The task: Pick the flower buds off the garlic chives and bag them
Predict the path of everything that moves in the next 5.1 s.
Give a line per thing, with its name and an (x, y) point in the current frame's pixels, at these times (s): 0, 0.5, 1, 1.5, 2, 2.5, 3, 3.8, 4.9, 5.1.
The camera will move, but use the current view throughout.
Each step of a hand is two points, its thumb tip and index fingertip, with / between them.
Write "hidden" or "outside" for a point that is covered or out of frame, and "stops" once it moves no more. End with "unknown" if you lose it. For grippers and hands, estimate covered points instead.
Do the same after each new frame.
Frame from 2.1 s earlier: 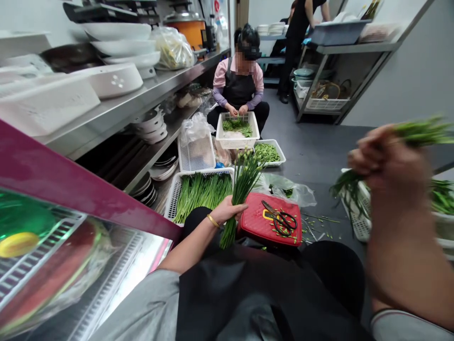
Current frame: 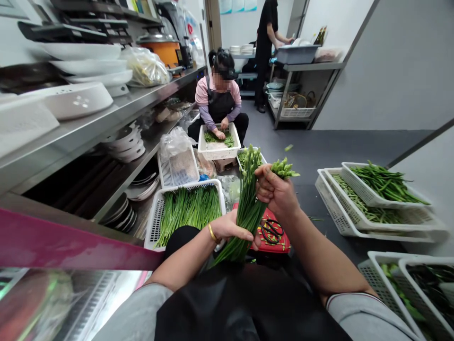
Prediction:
large bunch of garlic chives: (247, 208) (255, 196) (265, 197) (263, 199) stops
left hand: (253, 239)/(262, 226) (264, 218)/(252, 217) (274, 221)/(264, 216) (273, 220)/(264, 214) (271, 223)/(265, 214) (264, 219)/(264, 208) (267, 218)/(263, 209) (265, 217)/(260, 209) (266, 222)/(263, 213) (268, 225)/(267, 214)
right hand: (263, 167)/(256, 176) (299, 181)/(300, 177) (286, 183)/(283, 186) (281, 185)/(285, 179) (299, 177)/(300, 182) (277, 190)/(281, 184) (278, 189)/(282, 184) (278, 188)/(277, 183) (274, 190)/(275, 189) (285, 183)/(287, 182)

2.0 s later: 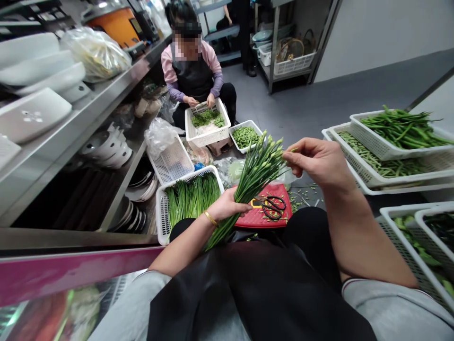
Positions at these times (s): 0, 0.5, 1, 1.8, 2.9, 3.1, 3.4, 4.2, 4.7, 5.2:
right hand: (279, 154)/(284, 159) (258, 173)/(263, 165) (260, 172)/(265, 165) (258, 171)/(259, 164) (253, 174)/(256, 172) (264, 164)/(267, 162) (269, 151)/(271, 149) (259, 164)/(262, 164) (247, 180)/(249, 183) (272, 156)/(275, 155)

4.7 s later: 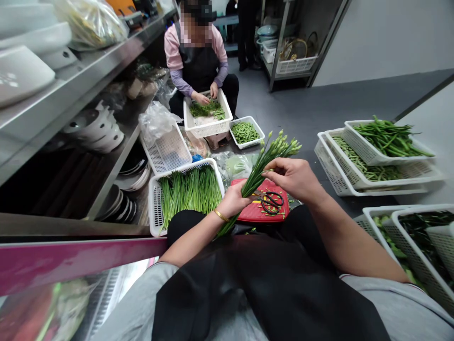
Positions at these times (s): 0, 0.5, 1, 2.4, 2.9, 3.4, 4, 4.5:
large bunch of garlic chives: (253, 178) (257, 178) (251, 176) (236, 176) (191, 135) (223, 160) (246, 168) (258, 182)
black scissors: (267, 201) (267, 201) (267, 201) (267, 201) (263, 199) (280, 200) (287, 208) (298, 193)
left hand: (260, 199)/(256, 191) (264, 204)/(259, 198) (259, 202)/(251, 200) (248, 195)/(254, 186) (203, 156)/(202, 151) (219, 158)/(222, 156) (254, 181)/(249, 178) (271, 202)/(274, 190)
right hand: (263, 172)/(264, 175) (292, 149)/(294, 148) (254, 191)/(249, 183) (238, 107)/(230, 122) (268, 202)/(271, 199) (280, 205)/(288, 207) (284, 219)/(279, 217) (297, 202)/(291, 197)

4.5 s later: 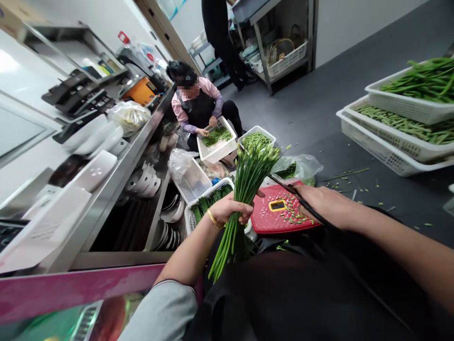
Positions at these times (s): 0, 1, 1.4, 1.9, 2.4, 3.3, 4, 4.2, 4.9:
large bunch of garlic chives: (242, 194) (253, 202) (258, 215) (258, 223) (238, 210) (218, 195) (222, 206) (226, 201) (232, 207)
black scissors: (294, 194) (310, 206) (313, 212) (308, 214) (336, 227) (283, 211) (279, 216) stops
left hand: (252, 211)/(265, 197) (262, 227)/(272, 219) (268, 242)/(271, 235) (266, 246)/(265, 241) (253, 224)/(262, 212) (225, 182)/(224, 184) (220, 220)/(237, 190) (233, 211)/(240, 199) (244, 219)/(249, 210)
right hand: (296, 204)/(293, 199) (303, 214)/(308, 210) (304, 214)/(312, 214) (300, 222)/(309, 224) (320, 235)/(333, 238) (276, 204)/(281, 200) (231, 240)/(234, 231) (236, 236)/(237, 224) (276, 173)/(275, 174)

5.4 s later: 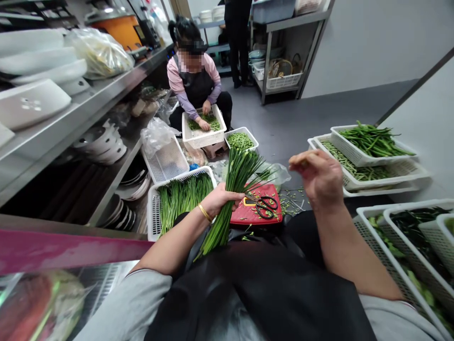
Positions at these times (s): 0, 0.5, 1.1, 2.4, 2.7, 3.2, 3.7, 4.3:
large bunch of garlic chives: (231, 192) (234, 195) (243, 192) (240, 197) (239, 198) (243, 201) stops
left hand: (249, 196)/(244, 194) (249, 200)/(248, 198) (263, 203)/(253, 201) (256, 207)/(245, 205) (256, 206)/(246, 204) (258, 210)/(250, 209) (253, 209)/(246, 207) (255, 209)/(247, 205)
right hand: (291, 159)/(280, 169) (257, 181)/(259, 183) (269, 176)/(273, 180) (268, 176)/(266, 176) (269, 182)/(273, 190) (265, 175)/(261, 179) (264, 176)/(264, 178) (272, 174)/(272, 178)

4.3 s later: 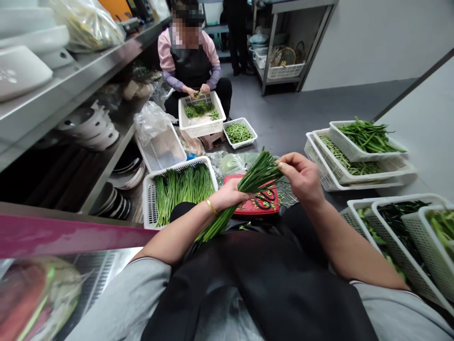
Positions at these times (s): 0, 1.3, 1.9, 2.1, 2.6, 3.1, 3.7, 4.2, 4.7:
large bunch of garlic chives: (243, 190) (240, 189) (238, 180) (237, 180) (235, 180) (237, 183) (148, 124) (175, 179) (179, 184)
clear plastic bag of chives: (238, 164) (238, 164) (238, 164) (238, 164) (238, 164) (238, 164) (238, 164) (238, 164) (231, 132)
left hand: (258, 198)/(248, 194) (258, 194)/(248, 191) (247, 184)/(246, 186) (244, 184)/(243, 188) (248, 184)/(240, 187) (251, 185)/(243, 186) (164, 131)/(163, 141) (181, 182)/(176, 180) (188, 178)/(179, 180)
right hand: (277, 163)/(276, 167) (261, 169)/(264, 176) (251, 179)/(250, 176) (243, 170)/(243, 169) (267, 165)/(268, 165) (269, 162)/(268, 164) (266, 178)/(270, 174) (263, 177)/(266, 179) (262, 161)/(261, 165)

